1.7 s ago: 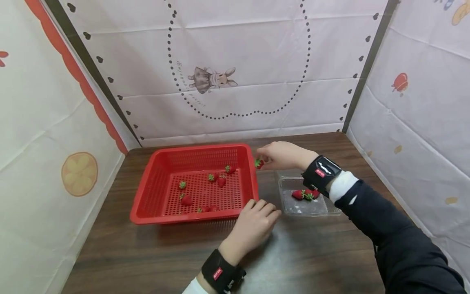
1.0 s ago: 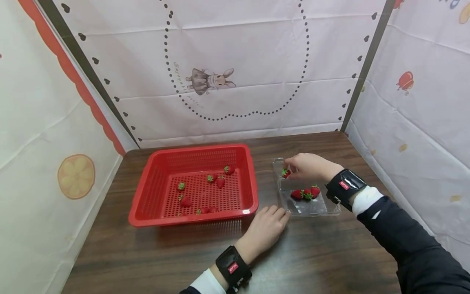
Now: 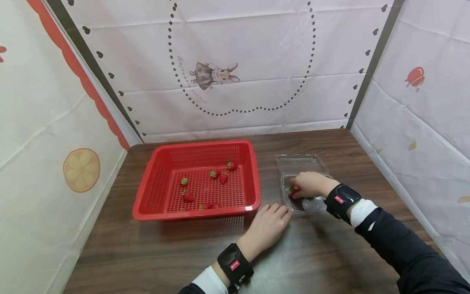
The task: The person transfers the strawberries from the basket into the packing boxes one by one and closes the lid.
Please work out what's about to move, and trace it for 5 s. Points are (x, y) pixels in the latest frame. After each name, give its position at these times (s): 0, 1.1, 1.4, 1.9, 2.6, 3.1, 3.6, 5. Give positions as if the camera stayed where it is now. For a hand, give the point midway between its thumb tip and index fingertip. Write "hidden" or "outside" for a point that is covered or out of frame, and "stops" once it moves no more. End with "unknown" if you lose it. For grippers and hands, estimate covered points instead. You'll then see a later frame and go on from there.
left hand: (279, 214) (280, 214) (283, 217) (279, 210) (166, 178) (124, 201) stops
right hand: (282, 193) (282, 192) (280, 190) (277, 182) (262, 160) (244, 157) (215, 155) (198, 173)

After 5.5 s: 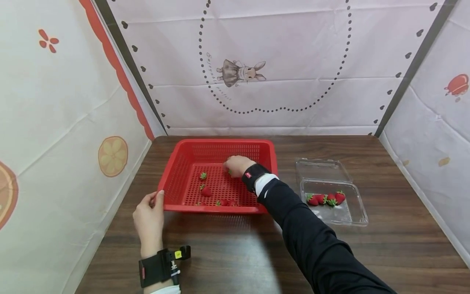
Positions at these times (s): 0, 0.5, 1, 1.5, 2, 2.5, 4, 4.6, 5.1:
red strawberry with green leaves: hidden hidden (228, 168) (231, 161) (242, 154) (264, 152) (314, 198) (311, 201) (311, 202)
right hand: (220, 172) (220, 173) (219, 171) (220, 163) (231, 158) (250, 157) (296, 201) stops

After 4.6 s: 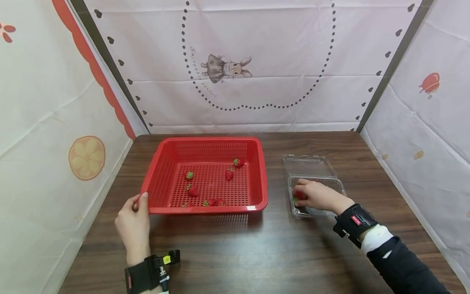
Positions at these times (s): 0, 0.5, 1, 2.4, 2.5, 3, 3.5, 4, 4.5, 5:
right hand: (284, 200) (285, 199) (281, 184) (229, 162) (226, 161) (224, 159) (226, 158) (226, 163) stops

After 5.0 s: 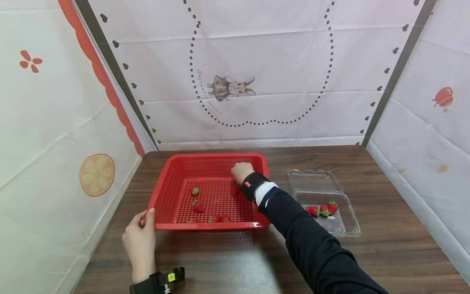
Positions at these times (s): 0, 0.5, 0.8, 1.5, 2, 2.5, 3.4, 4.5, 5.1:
red strawberry with green leaves: hidden hidden hidden hidden (236, 169) (248, 160) (299, 177) (316, 210) (313, 215)
right hand: (228, 176) (229, 176) (226, 175) (225, 171) (227, 168) (235, 161) (286, 178) (299, 209) (298, 214)

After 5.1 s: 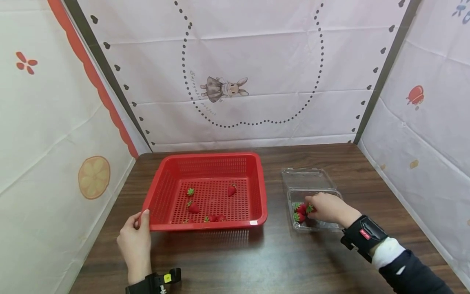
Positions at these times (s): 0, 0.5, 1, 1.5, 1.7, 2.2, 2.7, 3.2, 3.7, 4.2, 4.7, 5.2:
right hand: (296, 210) (295, 214) (295, 215) (292, 205) (289, 198) (265, 182) (235, 177) (222, 179) (218, 181) (220, 190) stops

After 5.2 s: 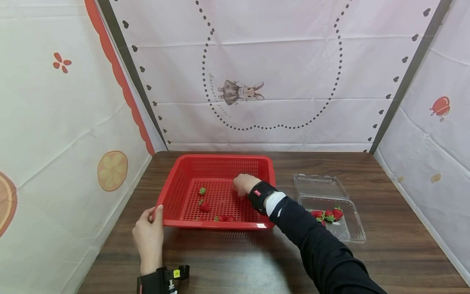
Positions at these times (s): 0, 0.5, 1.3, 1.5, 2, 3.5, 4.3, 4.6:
red strawberry with green leaves: (242, 195) (241, 195) (240, 183) (242, 177) (252, 169) (315, 184) (328, 214) (329, 219)
right hand: (232, 194) (230, 194) (229, 181) (230, 177) (241, 171) (301, 189) (312, 217) (315, 222)

